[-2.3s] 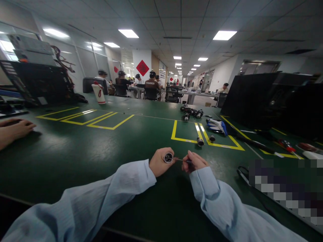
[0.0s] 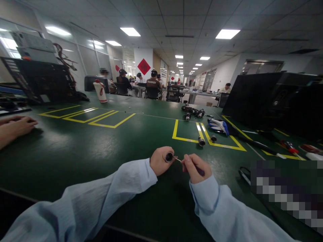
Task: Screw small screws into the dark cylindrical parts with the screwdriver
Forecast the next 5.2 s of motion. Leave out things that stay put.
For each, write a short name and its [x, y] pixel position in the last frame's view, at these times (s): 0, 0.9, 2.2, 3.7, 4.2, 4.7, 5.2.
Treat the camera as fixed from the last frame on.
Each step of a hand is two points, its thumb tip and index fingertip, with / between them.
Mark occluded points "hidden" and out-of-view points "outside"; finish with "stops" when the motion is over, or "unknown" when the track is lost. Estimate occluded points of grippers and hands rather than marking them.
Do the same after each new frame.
right hand: [185, 156]/[183, 166] [179, 161]/[181, 169] [184, 154]/[182, 161] [180, 159]/[177, 167] [183, 158]/[180, 165] [183, 155]/[181, 162] [186, 161]/[184, 166]

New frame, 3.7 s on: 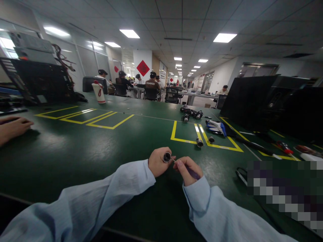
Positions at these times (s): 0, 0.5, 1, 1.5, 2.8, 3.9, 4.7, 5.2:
purple-handled screwdriver: [186, 169] [188, 166] [188, 163] [192, 167] [171, 157] [180, 145] [188, 152] [191, 157]
left hand: [175, 156]/[170, 160] [176, 158]/[170, 160] [174, 160]/[170, 162] [177, 159]/[170, 161] [167, 154]/[166, 154] [166, 148]/[163, 148] [171, 158]/[165, 156] [168, 156]/[162, 156]
right hand: [178, 160]/[175, 168] [181, 159]/[178, 166] [181, 156]/[179, 163] [184, 161]/[182, 167] [166, 158]/[168, 156] [174, 143]/[175, 145] [182, 148]/[179, 151] [185, 145]/[184, 160]

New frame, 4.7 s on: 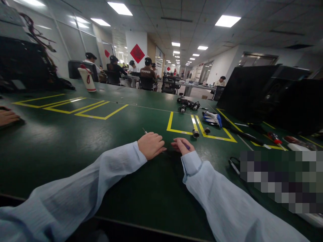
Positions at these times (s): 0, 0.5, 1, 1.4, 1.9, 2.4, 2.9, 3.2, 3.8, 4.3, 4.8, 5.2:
purple-handled screwdriver: [183, 143] [187, 148] [188, 147] [184, 146] [177, 150] [174, 155] [182, 154] [182, 156] [186, 153] [177, 152] stops
left hand: [166, 149]/[160, 147] [163, 147]/[157, 147] [159, 147]/[161, 141] [161, 145]/[163, 136] [163, 144]/[164, 136] [162, 142]/[163, 137] [160, 142]/[162, 137] [160, 142]/[162, 137] [159, 143]/[162, 137] [160, 142]/[162, 136] [163, 142]/[164, 137] [163, 142]/[165, 138]
right hand: [177, 138]/[174, 142] [181, 136]/[179, 151] [178, 139]/[179, 153] [181, 141]/[180, 145] [170, 148]/[170, 149] [168, 153]/[164, 154] [173, 145]/[173, 157] [170, 148]/[172, 160] [175, 145]/[176, 157] [170, 148]/[169, 154] [168, 150]/[166, 152] [168, 149]/[166, 152]

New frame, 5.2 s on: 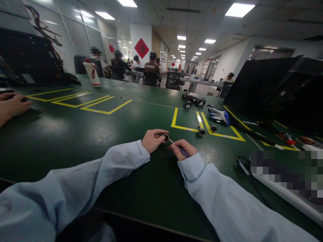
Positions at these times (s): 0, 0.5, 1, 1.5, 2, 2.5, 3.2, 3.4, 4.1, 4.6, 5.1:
right hand: [173, 145]/[171, 148] [173, 146]/[171, 149] [175, 141]/[175, 145] [176, 140]/[176, 143] [175, 140]/[174, 144] [172, 144]/[171, 148] [178, 139]/[177, 141] [177, 140]/[176, 142] [176, 140]/[175, 143] [172, 145]/[169, 147] [173, 145]/[170, 148]

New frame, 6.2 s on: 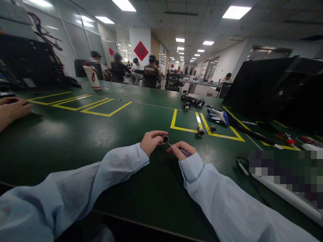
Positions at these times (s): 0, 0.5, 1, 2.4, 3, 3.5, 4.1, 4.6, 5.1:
dark cylindrical part with silver rim: [165, 139] [165, 139] [163, 140] [164, 138] [165, 140] [165, 141] [139, 119] [133, 115] [153, 124]
purple-handled screwdriver: [180, 149] [181, 149] [179, 150] [183, 147] [181, 149] [179, 151] [182, 147] [184, 146] [188, 144]
left hand: [164, 139]/[168, 134] [167, 141]/[168, 134] [167, 140]/[167, 135] [163, 139]/[167, 133] [166, 140]/[170, 136] [165, 141]/[171, 136] [142, 122]/[142, 115] [136, 118]/[135, 112] [158, 128]/[154, 123]
right hand: [171, 146]/[169, 151] [172, 145]/[171, 150] [173, 146]/[171, 151] [179, 139]/[176, 149] [173, 144]/[170, 150] [171, 146]/[168, 152] [174, 141]/[173, 149] [175, 140]/[175, 146] [183, 136]/[180, 141]

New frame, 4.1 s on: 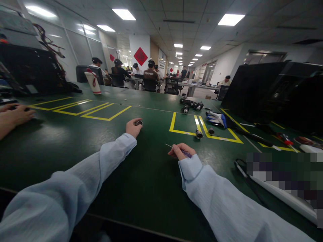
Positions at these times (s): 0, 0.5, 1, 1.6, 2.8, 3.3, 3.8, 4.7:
dark cylindrical part with silver rim: [139, 124] [133, 119] [152, 128] [165, 149] stops
purple-handled screwdriver: [180, 151] [182, 149] [185, 147] [186, 152] [183, 151] [183, 151] [183, 153] [183, 150]
left hand: [142, 126]/[142, 119] [136, 123]/[135, 116] [157, 132]/[153, 126] [172, 152]/[168, 151] stops
right hand: [172, 145]/[172, 152] [173, 144]/[173, 150] [181, 139]/[178, 145] [180, 144]/[176, 151] [175, 143]/[174, 149] [173, 145]/[172, 151] [172, 146]/[171, 153] [173, 144]/[173, 151]

